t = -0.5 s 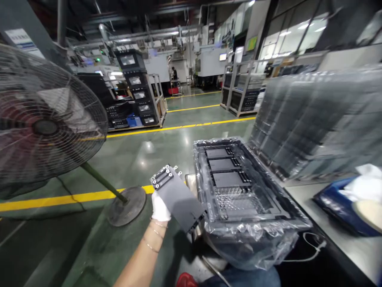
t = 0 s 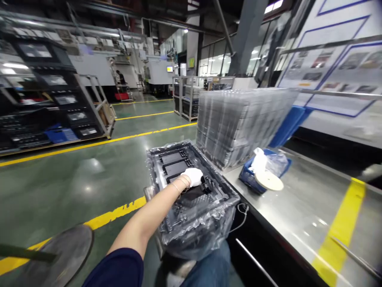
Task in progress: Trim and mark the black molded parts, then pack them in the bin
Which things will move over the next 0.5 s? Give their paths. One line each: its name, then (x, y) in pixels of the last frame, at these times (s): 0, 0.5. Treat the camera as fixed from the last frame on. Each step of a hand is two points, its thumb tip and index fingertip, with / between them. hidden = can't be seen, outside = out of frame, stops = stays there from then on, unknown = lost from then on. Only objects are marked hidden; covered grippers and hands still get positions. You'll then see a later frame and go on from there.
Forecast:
left hand: (207, 169)/(205, 175) (203, 190)/(204, 188)

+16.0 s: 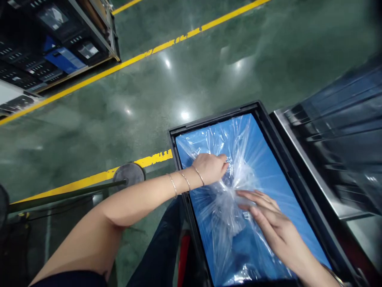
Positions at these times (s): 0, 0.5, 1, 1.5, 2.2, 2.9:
clear plastic liner bag: (234, 191) (232, 188) (230, 186) (235, 189) (251, 188) (283, 215)
left hand: (227, 165)/(222, 166) (229, 186)/(232, 186) (230, 179)/(225, 184) (227, 189)/(230, 193) (240, 178)/(238, 179) (288, 239)/(272, 203)
right hand: (249, 212)/(239, 211) (225, 195)/(226, 196) (227, 189)/(228, 180) (231, 189)/(232, 195) (239, 191)/(240, 191) (243, 275)/(245, 276)

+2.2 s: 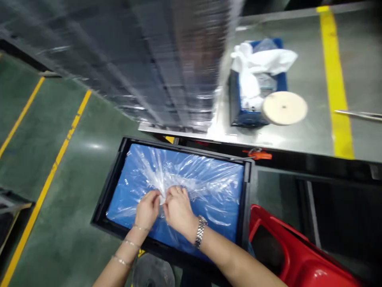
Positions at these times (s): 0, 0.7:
clear plastic liner bag: (170, 190) (191, 184)
left hand: (155, 197)/(159, 196) (209, 190)/(189, 180)
right hand: (161, 205)/(164, 203) (223, 245)/(226, 244)

